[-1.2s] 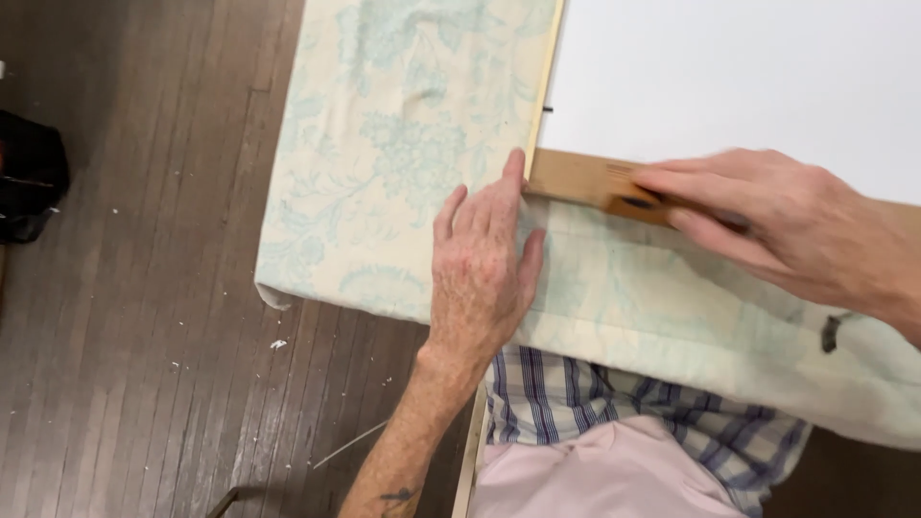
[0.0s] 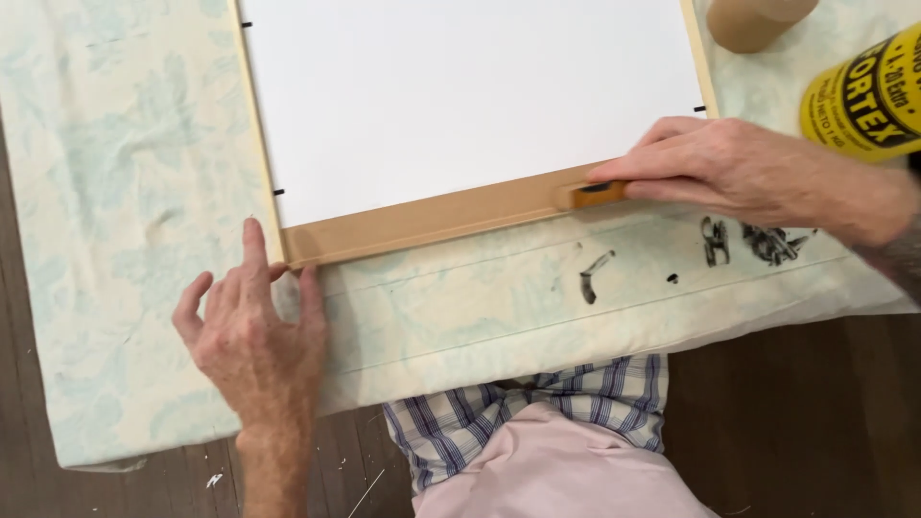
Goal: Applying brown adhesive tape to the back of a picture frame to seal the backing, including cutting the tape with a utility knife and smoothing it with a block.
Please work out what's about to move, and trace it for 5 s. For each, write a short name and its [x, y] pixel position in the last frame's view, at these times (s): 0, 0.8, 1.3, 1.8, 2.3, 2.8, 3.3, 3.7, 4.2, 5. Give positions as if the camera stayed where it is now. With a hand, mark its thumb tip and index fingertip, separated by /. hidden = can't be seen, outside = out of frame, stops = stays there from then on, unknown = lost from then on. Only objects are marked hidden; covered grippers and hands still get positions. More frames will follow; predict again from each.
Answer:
wooden smoothing block: [616, 191] [622, 165] [349, 173] outside outside stops
wooden picture frame with white backing and brown tape: [475, 94] [475, 94] [475, 94] [475, 94] [508, 72] outside outside [489, 50] [478, 87] [545, 61]
left hand: [310, 262]/[248, 221] [291, 268]/[249, 232] [314, 291]/[235, 242] [495, 276]/[490, 233] [530, 248]/[502, 210] unknown
right hand: [644, 199]/[584, 177] [632, 193]/[604, 150] [360, 188]/[338, 166] outside outside outside [610, 199]/[558, 174] [584, 203]/[540, 204] [616, 293]/[542, 266] [719, 418]/[751, 416]

